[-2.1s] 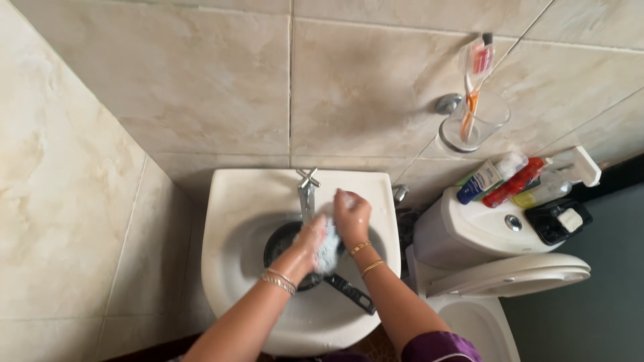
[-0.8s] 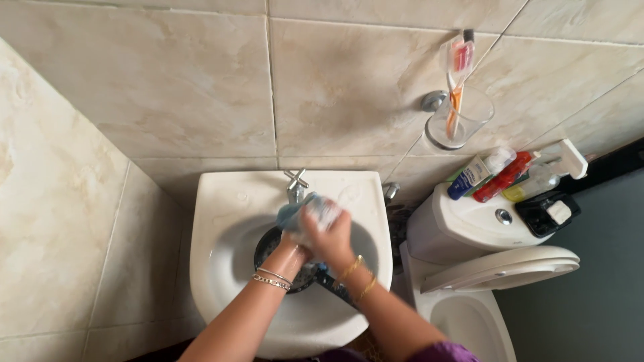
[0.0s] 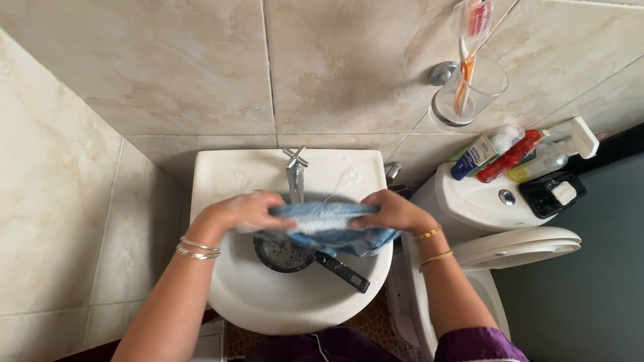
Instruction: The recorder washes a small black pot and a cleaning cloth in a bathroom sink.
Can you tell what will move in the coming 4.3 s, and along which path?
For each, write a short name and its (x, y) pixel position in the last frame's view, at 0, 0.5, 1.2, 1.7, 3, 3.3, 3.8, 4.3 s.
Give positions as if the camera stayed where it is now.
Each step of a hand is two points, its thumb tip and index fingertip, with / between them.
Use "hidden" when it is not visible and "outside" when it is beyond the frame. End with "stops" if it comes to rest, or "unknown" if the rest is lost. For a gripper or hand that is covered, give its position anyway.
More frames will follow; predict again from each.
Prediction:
blue cleaning cloth: (330, 225) (319, 233) (311, 214) (323, 234) (320, 239) (319, 230) (318, 226) (329, 222)
left hand: (290, 236)/(275, 219) (309, 189)/(320, 195) (265, 173)/(299, 186) (320, 203)/(332, 213) (320, 262)/(307, 241) (282, 192)/(298, 201) (327, 204)/(336, 211) (315, 212)/(312, 213)
right hand: (357, 231)/(361, 224) (313, 196)/(315, 201) (336, 213)/(330, 199) (327, 180)/(326, 188) (361, 166)/(364, 168) (348, 245)/(352, 229) (317, 206)/(321, 201) (356, 211)/(350, 191)

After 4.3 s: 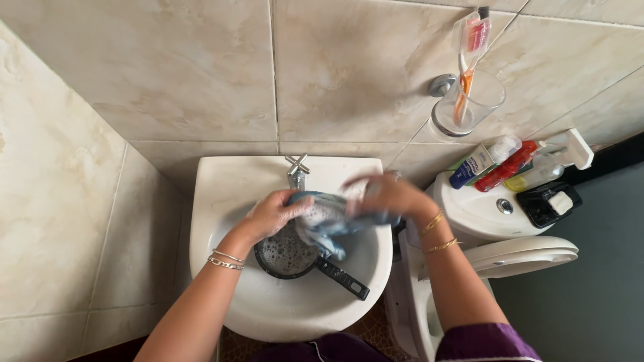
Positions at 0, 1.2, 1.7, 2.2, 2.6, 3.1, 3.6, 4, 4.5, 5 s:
blue cleaning cloth: (330, 218) (309, 216) (302, 239) (308, 225) (317, 209) (310, 228) (313, 215) (311, 240) (317, 199) (311, 219)
left hand: (316, 208)/(313, 210) (273, 196)/(281, 184) (320, 221)/(310, 211) (297, 226)/(283, 220) (278, 180)/(300, 197) (320, 205)/(312, 209) (279, 186)/(293, 179) (314, 182)/(321, 193) (285, 191)/(282, 185) (304, 186)/(320, 188)
right hand: (356, 208)/(350, 189) (342, 202)/(330, 188) (308, 186)/(312, 195) (341, 164)/(343, 169) (345, 178)/(336, 186) (334, 160)/(340, 172) (342, 195)/(328, 194) (309, 192)/(309, 196) (371, 152)/(367, 164) (316, 182)/(318, 182)

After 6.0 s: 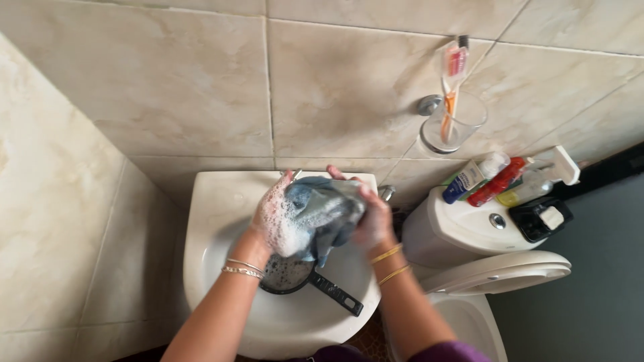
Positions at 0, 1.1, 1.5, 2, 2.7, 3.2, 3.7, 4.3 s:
blue cleaning cloth: (322, 213) (319, 231) (318, 219) (301, 231) (322, 247) (316, 201) (303, 239) (305, 252)
left hand: (297, 173)/(321, 189) (311, 181)/(318, 185) (312, 201)/(319, 200) (260, 232)/(263, 225) (325, 215)/(335, 209) (297, 202)/(300, 190) (275, 263)/(282, 244) (303, 281)/(305, 277)
right hand: (362, 183)/(335, 171) (355, 242)/(344, 235) (322, 196)/(336, 193) (369, 190)/(359, 182) (324, 198)/(334, 194) (347, 153)/(343, 165) (307, 257)/(312, 260) (302, 274)/(303, 279)

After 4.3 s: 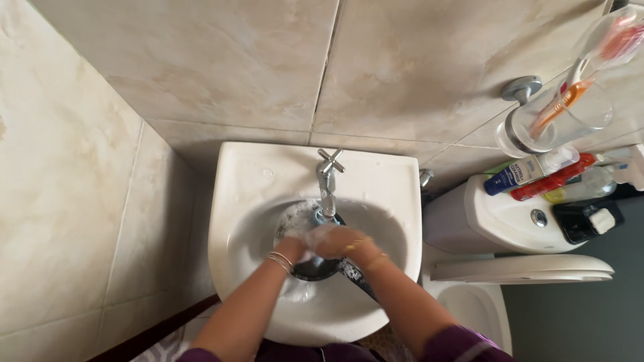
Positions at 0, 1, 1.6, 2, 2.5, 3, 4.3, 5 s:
blue cleaning cloth: (317, 223) hidden (322, 220) (312, 223) (333, 210) (329, 214) hidden hidden
small black pot with handle: (312, 242) (312, 242) (312, 242) (312, 242) (312, 242) (312, 242) (311, 237) (380, 229)
left hand: (312, 251)/(313, 247) (301, 236)/(301, 212) (284, 219)/(304, 199) (302, 197)/(308, 201) (316, 228)/(306, 190) (306, 219)/(295, 189) (292, 231)/(284, 212) (302, 216)/(302, 225)
right hand: (315, 247)/(315, 252) (310, 234)/(305, 227) (380, 206)/(368, 203) (326, 202)/(328, 199) (353, 182)/(350, 168) (383, 201)/(371, 198) (334, 258)/(351, 250) (413, 251)/(417, 261)

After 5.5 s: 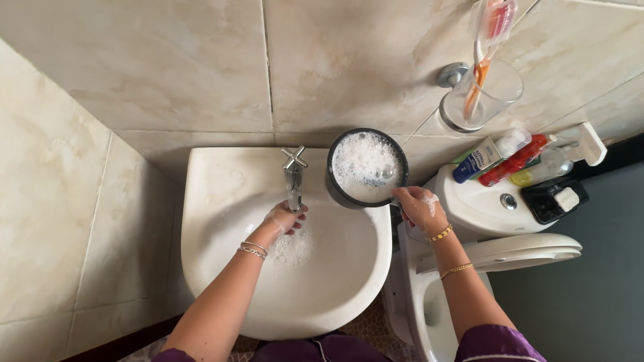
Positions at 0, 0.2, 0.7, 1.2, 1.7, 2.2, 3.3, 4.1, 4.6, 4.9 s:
left hand: (304, 207)/(306, 211) (306, 207)/(307, 211) (308, 208)/(307, 213) (307, 213)/(305, 216) (341, 230)/(340, 236) (276, 207)/(286, 205) (317, 202)/(276, 203) (318, 204)/(316, 213) (295, 211)/(303, 209) (313, 202)/(320, 205)
right hand: (395, 189)/(397, 205) (392, 189)/(398, 205) (298, 181)/(310, 163) (296, 157)/(298, 149) (335, 243)/(331, 251) (276, 203)/(274, 210) (283, 207)/(279, 202) (312, 207)/(311, 211) (292, 194)/(284, 200) (328, 197)/(315, 196)

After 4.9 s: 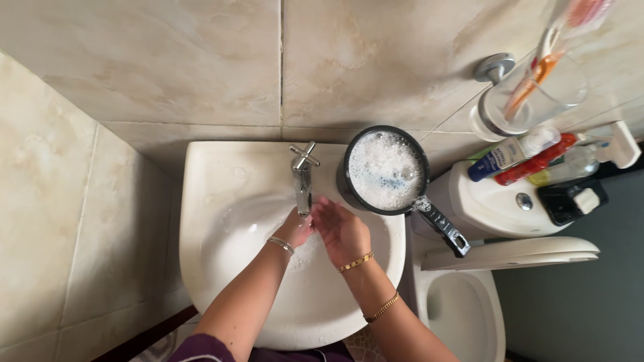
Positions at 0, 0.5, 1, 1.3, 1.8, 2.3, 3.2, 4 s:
chrome cross-shaped tap handle: (305, 155) (305, 155) (305, 155) (305, 155) (305, 155) (305, 155) (302, 152) (283, 158)
left hand: (318, 203)/(325, 206) (309, 208)/(307, 212) (306, 212)/(313, 210) (316, 203)/(320, 203) (284, 213)/(288, 215) (302, 193)/(311, 196) (291, 209)/(284, 202) (238, 278)/(209, 243)
right hand: (337, 204)/(323, 203) (336, 211)/(323, 207) (348, 210)/(334, 208) (324, 184)/(309, 182) (309, 205)/(296, 204) (323, 158)/(307, 158) (293, 157)/(311, 150) (271, 274)/(243, 239)

